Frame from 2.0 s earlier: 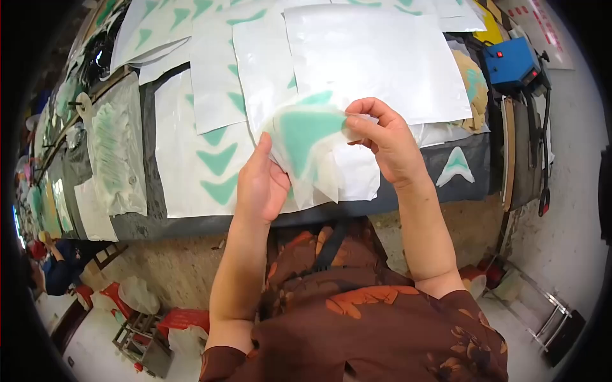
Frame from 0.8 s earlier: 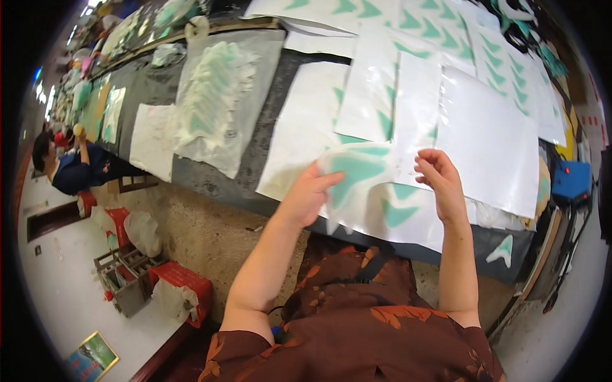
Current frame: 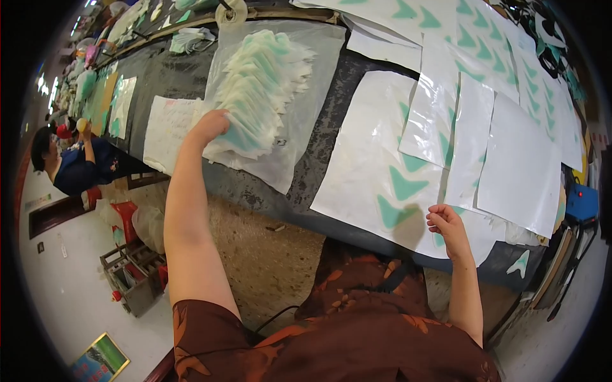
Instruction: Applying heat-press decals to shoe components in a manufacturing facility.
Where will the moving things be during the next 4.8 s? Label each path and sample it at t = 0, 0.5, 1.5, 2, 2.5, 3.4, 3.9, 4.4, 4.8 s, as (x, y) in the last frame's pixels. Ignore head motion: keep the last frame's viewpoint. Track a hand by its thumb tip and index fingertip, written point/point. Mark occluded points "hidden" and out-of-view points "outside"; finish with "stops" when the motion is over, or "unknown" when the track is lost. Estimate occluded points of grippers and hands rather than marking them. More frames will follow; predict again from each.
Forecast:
heat press upper plate with lever handle: (564, 275) (564, 275) (563, 289) (559, 278) (558, 273) (572, 257) (574, 285) (572, 318) (572, 318)
left hand: (225, 129)/(231, 123) (248, 108)/(246, 94) (540, 325)/(554, 323) (545, 311)/(557, 307) (546, 309)/(555, 303) unknown
right hand: (433, 214)/(432, 211) (438, 243)/(438, 237) (544, 321)/(552, 316) (547, 309)/(547, 309) (546, 306)/(546, 305) unknown

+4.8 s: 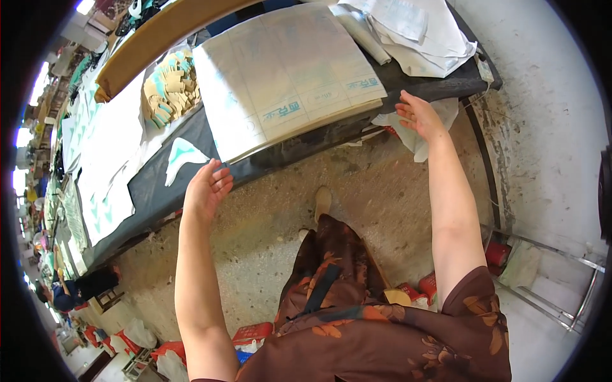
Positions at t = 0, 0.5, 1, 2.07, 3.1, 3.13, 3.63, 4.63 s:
blue-printed release paper with green chevrons on its reverse: (287, 78) (284, 78) (280, 76) (287, 73) (269, 68) (269, 68) (267, 67) (242, 77)
left hand: (213, 161)/(220, 164) (221, 156)/(222, 159) (221, 150)/(221, 155) (211, 126)/(205, 125) (224, 136)/(227, 147) (224, 136)/(226, 147) (221, 122)/(222, 137) (216, 131)/(222, 141)
right hand: (404, 92)/(401, 98) (389, 83)/(389, 89) (383, 84)/(389, 92) (382, 59)/(380, 60) (371, 67)/(373, 74) (371, 67)/(373, 74) (374, 63)/(375, 69) (242, 147)/(245, 129)

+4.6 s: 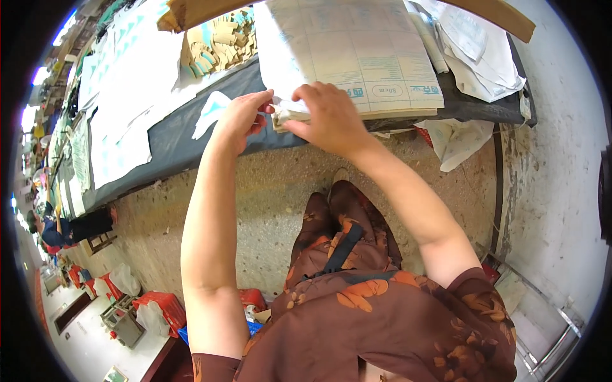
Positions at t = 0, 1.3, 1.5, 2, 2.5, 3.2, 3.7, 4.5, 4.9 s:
left hand: (270, 93)/(274, 105) (275, 122)/(270, 124) (277, 119)/(273, 125) (276, 120)/(271, 123) (272, 116)/(270, 122) (277, 122)/(273, 121) (272, 117)/(269, 123) (277, 118)/(270, 123) (275, 108)/(276, 117)
right hand: (297, 117)/(305, 100) (291, 101)/(300, 99) (289, 105)/(296, 103) (290, 106)/(297, 106) (288, 110)/(295, 108) (290, 111)/(294, 109) (288, 114)/(292, 110) stops

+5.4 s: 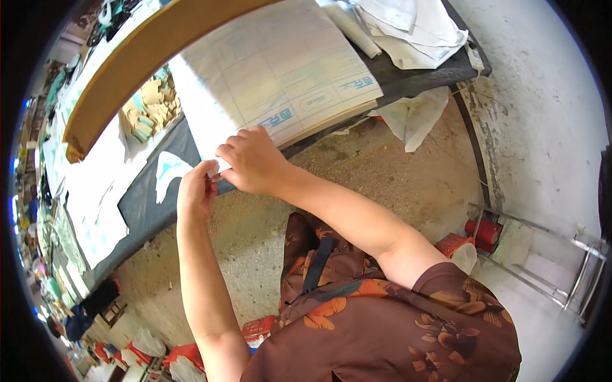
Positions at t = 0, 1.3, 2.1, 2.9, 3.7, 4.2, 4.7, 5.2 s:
blue-printed release paper with green chevrons on its reverse: (273, 76) (245, 50) (90, 243) (92, 187) (82, 178) (88, 181) (95, 179) (95, 179)
white release paper with blue-printed back: (96, 167) (96, 167) (96, 167) (96, 167) (104, 112) (78, 119) hidden (492, 83)
left hand: (210, 160)/(214, 168) (110, 137)/(115, 137) (61, 298)/(61, 288) (71, 210)/(73, 214) (83, 181)/(84, 185) (90, 180)/(92, 182) (82, 169)/(91, 169) (95, 195)/(97, 196)
right hand: (229, 163)/(229, 155) (372, 41)/(361, 40) (98, 233)/(93, 214) (104, 137)/(107, 136) (135, 101)/(144, 91) (93, 85)/(97, 78) unknown

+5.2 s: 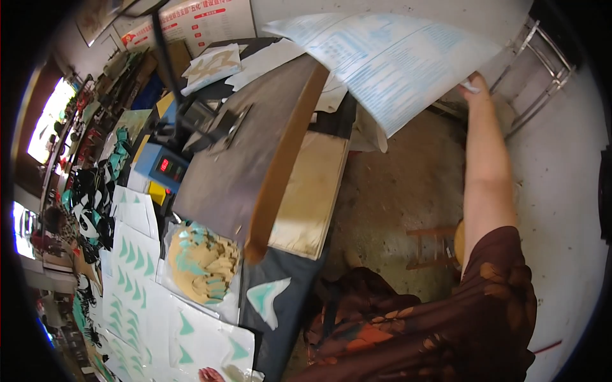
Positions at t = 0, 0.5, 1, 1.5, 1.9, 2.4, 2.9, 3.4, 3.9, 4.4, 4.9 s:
white release paper with blue-printed back: (387, 62) (348, 50) (343, 82) (330, 110) stops
left hand: (200, 371)/(202, 370) (249, 358)/(250, 353) (277, 291)/(278, 289) (280, 263)/(282, 260) (295, 286)/(297, 282) (290, 275)/(295, 271) (276, 261)/(279, 256) (267, 265)/(270, 260) (257, 236)/(259, 235) (259, 234)/(258, 242) (251, 222)/(247, 221)
right hand: (461, 59)/(458, 59) (365, 71)/(367, 69) (347, 89)/(350, 88) (310, 213)/(308, 208) (296, 241)/(291, 230) (292, 236)/(292, 232) (303, 188)/(300, 184) (311, 166)/(305, 160) (298, 164)/(292, 156) (295, 171)/(291, 163) (307, 173)/(307, 171)

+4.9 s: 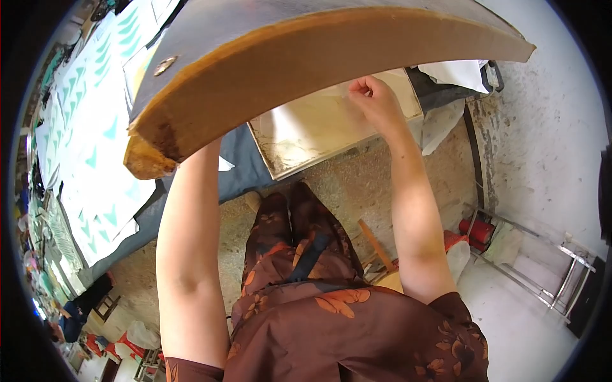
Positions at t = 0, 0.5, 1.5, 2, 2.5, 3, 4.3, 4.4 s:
left hand: (250, 81)/(246, 76) (228, 61)/(236, 56) (211, 61)/(220, 55) (218, 68)/(225, 64) (221, 68)/(227, 64) (212, 62)/(222, 56) (192, 84)/(213, 70) (193, 83)/(214, 69)
right hand: (352, 93)/(355, 91) (331, 68)/(334, 69) (305, 39)/(319, 23) (314, 48)/(322, 30) unknown

